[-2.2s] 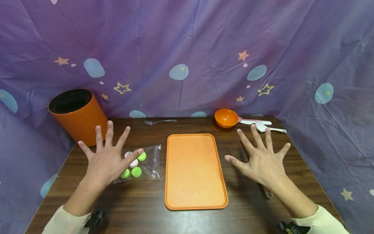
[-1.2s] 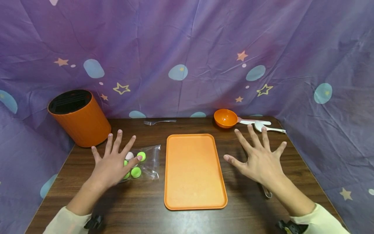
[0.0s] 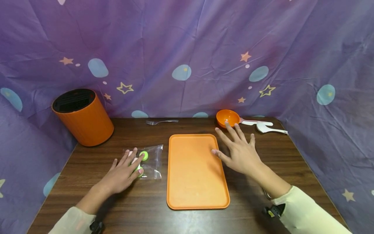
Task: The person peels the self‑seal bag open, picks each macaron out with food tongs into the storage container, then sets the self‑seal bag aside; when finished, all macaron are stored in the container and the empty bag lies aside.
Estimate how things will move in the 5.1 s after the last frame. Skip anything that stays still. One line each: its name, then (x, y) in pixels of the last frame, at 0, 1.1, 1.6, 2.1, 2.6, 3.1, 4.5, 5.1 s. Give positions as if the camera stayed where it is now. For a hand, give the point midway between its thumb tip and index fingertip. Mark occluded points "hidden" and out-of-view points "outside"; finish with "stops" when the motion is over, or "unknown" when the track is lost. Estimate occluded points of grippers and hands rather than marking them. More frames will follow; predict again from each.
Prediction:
right hand: (219, 139) (171, 146) (162, 147) (162, 150) (162, 154) (164, 155) (163, 154) (169, 151)

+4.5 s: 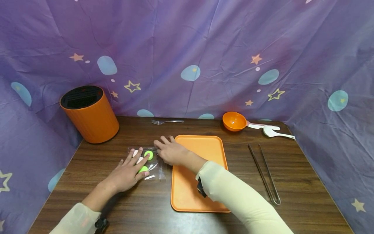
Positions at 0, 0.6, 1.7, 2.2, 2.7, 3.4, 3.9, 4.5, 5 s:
right hand: (168, 154) (174, 152) (177, 154) (175, 160) (170, 161) (179, 163) (199, 160) (235, 159) (257, 159)

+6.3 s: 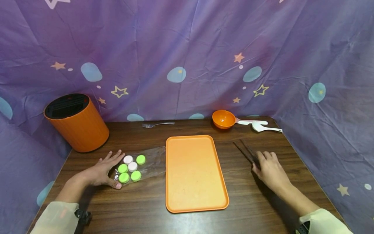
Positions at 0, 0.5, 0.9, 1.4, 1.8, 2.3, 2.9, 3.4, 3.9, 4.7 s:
metal food tongs: (255, 164) (251, 158) (241, 154) (228, 153) (215, 151) (194, 156) (171, 158) (166, 159) (168, 156) (190, 152)
green macaron: (141, 160) (141, 160) (141, 160) (141, 160) (141, 160) (141, 160) (141, 160) (140, 159) (142, 158) (161, 151)
right hand: (259, 158) (254, 154) (245, 151) (231, 152) (219, 152) (201, 156) (181, 157) (176, 158) (177, 157) (196, 152)

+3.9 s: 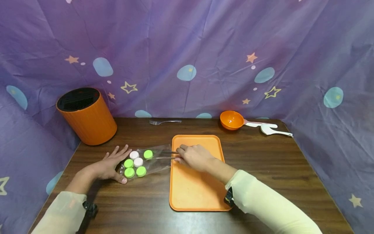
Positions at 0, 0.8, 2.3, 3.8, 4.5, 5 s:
metal food tongs: (176, 155) (197, 152) (210, 148) (184, 163) (170, 166) (173, 165)
green macaron: (148, 155) (167, 149) (181, 142) stops
right hand: (183, 156) (202, 152) (214, 148) (191, 163) (181, 168) (182, 166)

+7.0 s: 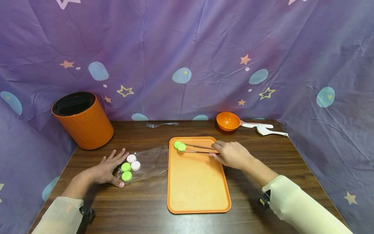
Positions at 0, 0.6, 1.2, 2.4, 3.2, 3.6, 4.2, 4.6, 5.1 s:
metal food tongs: (211, 151) (217, 149) (217, 150) (204, 153) (181, 162) (172, 163) (165, 162) (165, 162) (174, 161)
pale pink macaron: (136, 166) (136, 166) (136, 166) (136, 166) (136, 166) (136, 166) (136, 166) (136, 165) (144, 161)
right hand: (216, 151) (221, 149) (220, 150) (209, 153) (189, 162) (180, 163) (175, 165) (176, 165) (182, 161)

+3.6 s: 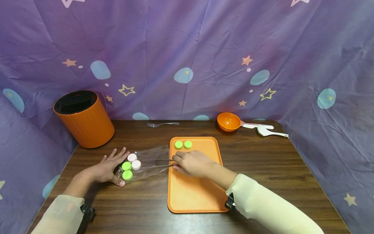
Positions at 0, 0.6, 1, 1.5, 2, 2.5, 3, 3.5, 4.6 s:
metal food tongs: (172, 162) (165, 162) (166, 162) (174, 161) (186, 158) (197, 156) (213, 153) (226, 153) (228, 154)
pale pink macaron: (136, 164) (136, 164) (136, 164) (145, 161) (156, 157) (166, 153) (182, 148) (196, 144) (197, 144)
right hand: (181, 163) (176, 164) (176, 164) (183, 161) (194, 159) (205, 156) (219, 154) (230, 153) (232, 154)

